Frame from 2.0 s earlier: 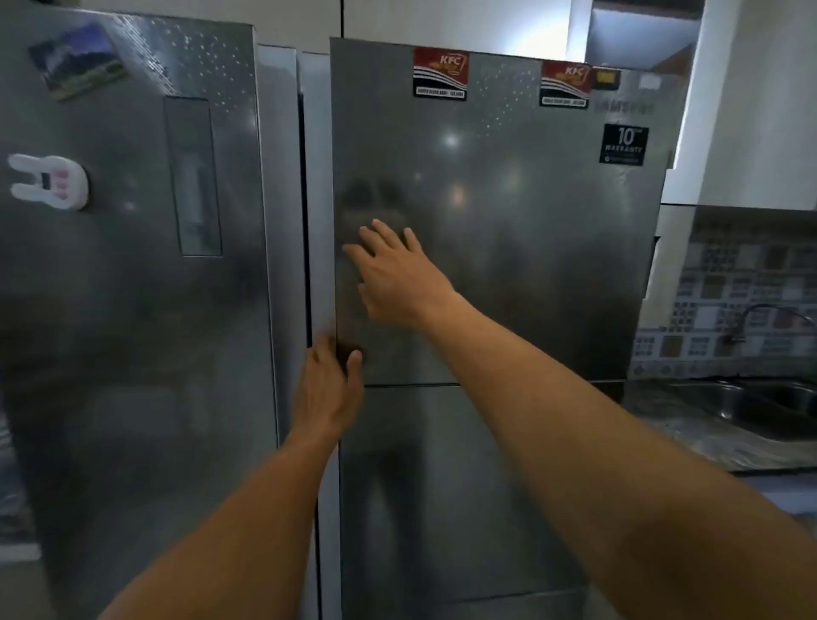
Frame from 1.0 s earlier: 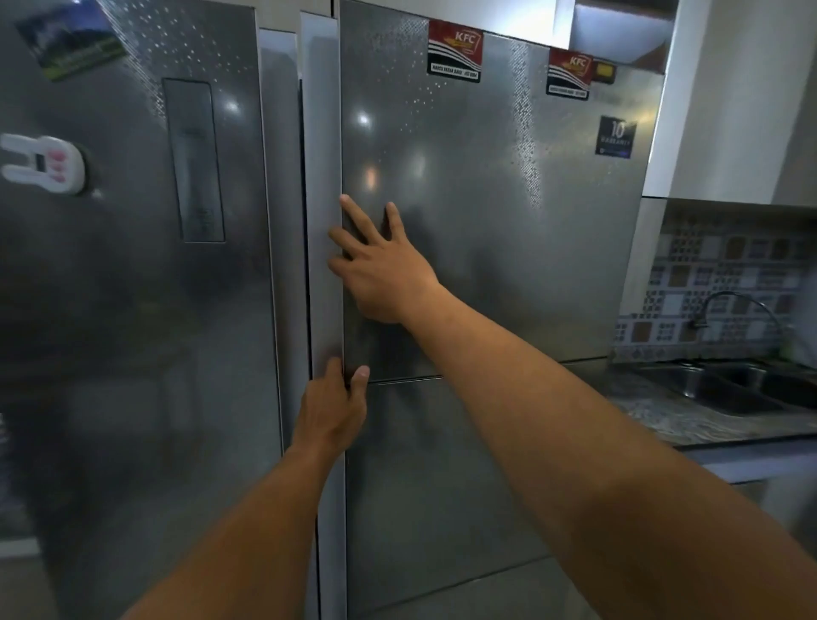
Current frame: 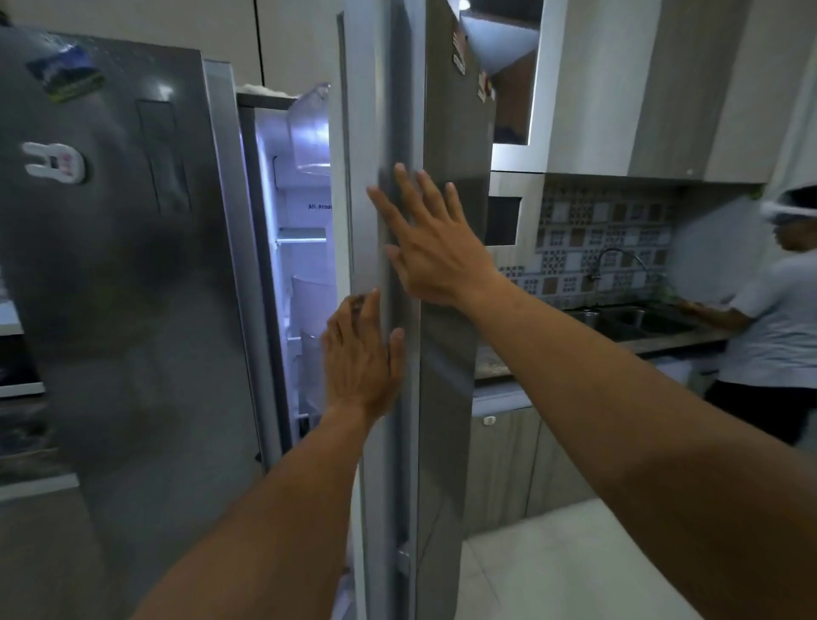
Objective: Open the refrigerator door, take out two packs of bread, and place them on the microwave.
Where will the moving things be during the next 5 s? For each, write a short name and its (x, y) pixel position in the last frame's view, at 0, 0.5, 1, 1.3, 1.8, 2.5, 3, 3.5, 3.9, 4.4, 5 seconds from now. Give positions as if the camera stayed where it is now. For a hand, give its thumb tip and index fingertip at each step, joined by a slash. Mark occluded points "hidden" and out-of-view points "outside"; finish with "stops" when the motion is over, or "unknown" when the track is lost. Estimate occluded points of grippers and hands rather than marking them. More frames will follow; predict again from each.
steel refrigerator door with KFC stickers: (421, 332) (447, 349) (501, 358) (550, 348) (579, 330) (570, 324) (571, 321) stops
left hand: (397, 327)/(370, 293) (409, 323)/(395, 293) (486, 323)/(471, 292) (559, 324)/(546, 304) (588, 321)/(569, 285) (600, 313)/(587, 279) (607, 307)/(596, 271) (610, 309)/(601, 270) (604, 301)/(589, 267) (474, 288)/(456, 253) (359, 299)/(337, 272)
right hand: (390, 245)/(378, 183) (481, 245)/(492, 174) (540, 321)/(546, 301) (592, 318)/(600, 302) (637, 318)/(649, 290) (649, 315)/(680, 268) (649, 318)/(669, 278) (649, 318)/(672, 275) (643, 298)/(660, 265) (515, 281)/(528, 245) (393, 291)/(409, 261)

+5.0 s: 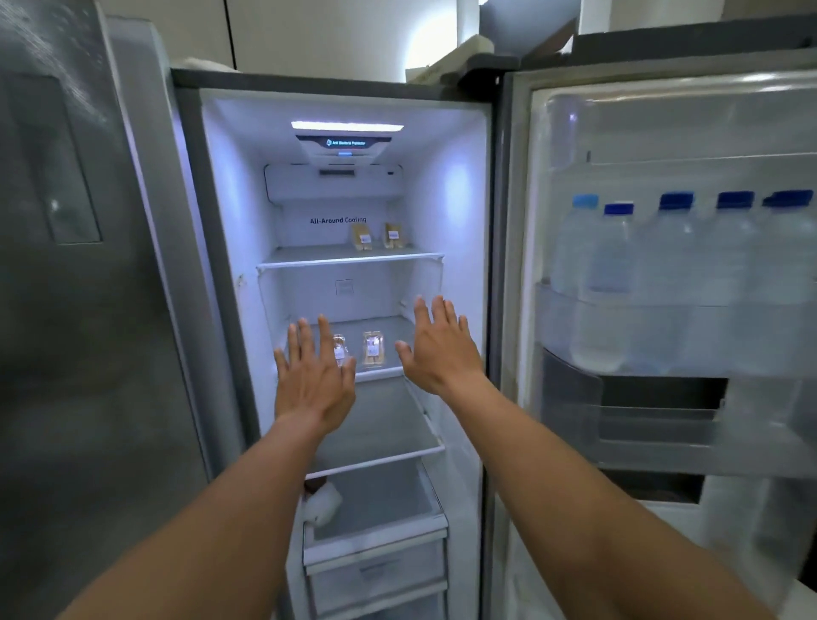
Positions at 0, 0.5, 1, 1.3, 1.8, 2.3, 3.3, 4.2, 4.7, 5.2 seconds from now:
clear plastic pack of bread: (340, 348) (340, 348) (335, 344) (335, 345) (332, 345) (333, 333) (182, 389) outside outside outside
clear plastic pack of bread: (373, 348) (373, 348) (372, 342) (374, 341) (376, 340) (381, 327) (306, 362) outside outside outside
left hand: (350, 352)/(319, 313) (346, 335)/(324, 315) (347, 340)/(318, 343) (351, 350)/(324, 349) (352, 357)/(317, 348) (351, 346)/(318, 339) (225, 417)/(148, 410) unknown
right hand: (400, 339)/(422, 293) (379, 330)/(399, 308) (365, 341)/(385, 337) (372, 342)/(388, 340) (364, 353)/(390, 340) (371, 342)/(398, 327) (282, 399)/(341, 366) outside outside outside

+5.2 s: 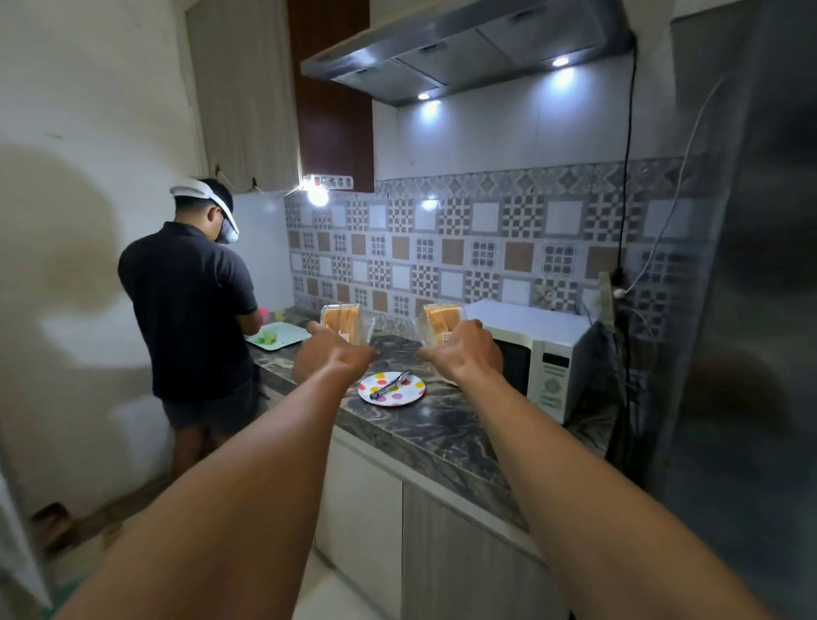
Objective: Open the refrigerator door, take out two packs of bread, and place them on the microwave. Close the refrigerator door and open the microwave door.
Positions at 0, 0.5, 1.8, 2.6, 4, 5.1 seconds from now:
clear plastic pack of bread: (343, 325) (402, 298) (489, 300) (492, 297) hidden hidden
clear plastic pack of bread: (440, 325) (466, 303) (525, 306) (526, 302) hidden hidden
left hand: (376, 346)/(312, 327) (422, 314)/(392, 311) (498, 313)/(481, 302) (504, 306)/(480, 295) (544, 312)/(577, 294) unknown
right hand: (413, 351)/(446, 350) (448, 319)/(483, 311) (511, 314)/(534, 314) (510, 304)/(541, 303) (557, 340)/(601, 324) unknown

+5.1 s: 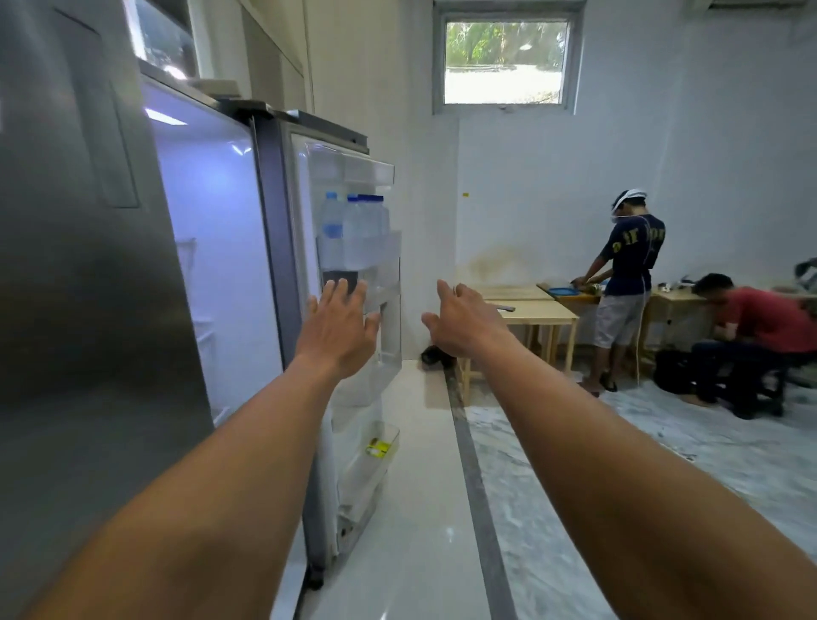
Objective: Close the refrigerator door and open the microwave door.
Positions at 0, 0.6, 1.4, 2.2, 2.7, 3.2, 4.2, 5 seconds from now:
steel refrigerator door with KFC stickers: (347, 339) (347, 339) (347, 339) (349, 278) (384, 280) (419, 276) (413, 286) (385, 283)
left hand: (375, 310)/(358, 280) (406, 267)/(394, 251) (398, 251)/(389, 242) (399, 247)/(391, 238) (432, 248)/(419, 235) (454, 248)/(436, 238) (453, 247)/(433, 230) (400, 271)/(399, 223)
right hand: (425, 313)/(441, 280) (434, 271)/(442, 254) (405, 243)/(404, 229) (413, 246)/(402, 234) (443, 243)/(429, 229) (460, 222)/(457, 196) (449, 229)/(438, 203) (408, 241)/(395, 206)

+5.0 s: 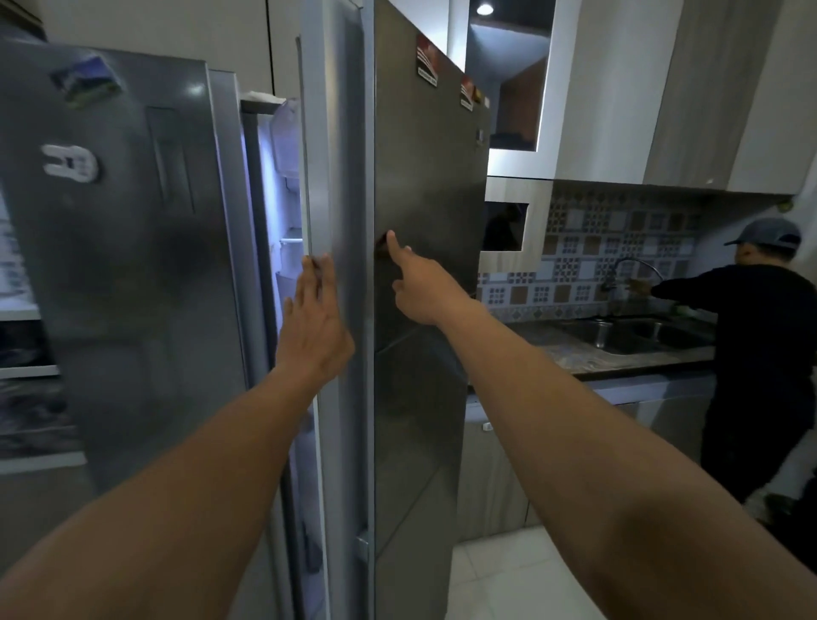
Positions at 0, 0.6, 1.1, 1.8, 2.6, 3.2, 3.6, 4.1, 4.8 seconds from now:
steel refrigerator door with KFC stickers: (402, 339) (386, 299) (385, 289) (390, 286) hidden hidden hidden hidden hidden
left hand: (338, 322)/(320, 253) (325, 283)/(308, 227) (344, 267)/(328, 230) (318, 276)/(309, 245) outside outside outside outside (74, 332)/(75, 335)
right hand: (401, 288)/(394, 229) (373, 276)/(379, 226) (374, 266)/(384, 222) (349, 273)/(356, 233) outside outside outside (9, 300)/(21, 280) (91, 312)/(100, 297)

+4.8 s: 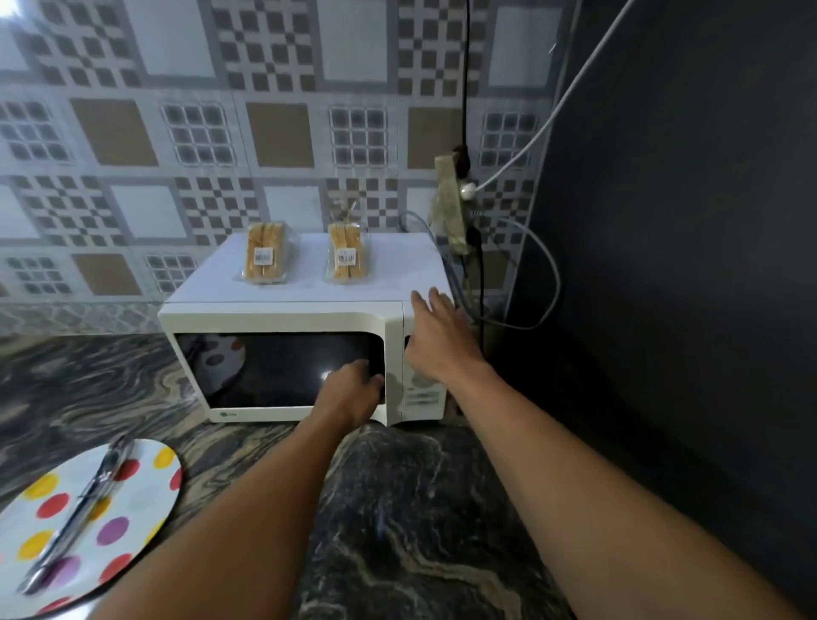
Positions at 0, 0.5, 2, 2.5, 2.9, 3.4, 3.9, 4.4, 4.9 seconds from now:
white microwave door with dark window: (283, 366) (283, 366) (282, 374) (278, 379) (281, 385) (260, 414) (194, 449) (146, 461) (119, 446)
left hand: (379, 375)/(368, 373) (390, 360)/(384, 378) (373, 379)/(371, 402) (358, 342)/(356, 342) (373, 350)/(371, 327) (302, 383)/(304, 378) (195, 457)/(175, 447) (139, 457)/(67, 429) (56, 459)/(2, 426)
right hand: (419, 333)/(419, 289) (422, 315)/(421, 297) (425, 315)/(422, 295) (439, 334)/(421, 291) (427, 332)/(421, 306) (348, 332)/(363, 295) (340, 344)/(351, 298) (294, 342)/(300, 294) (269, 343)/(272, 292)

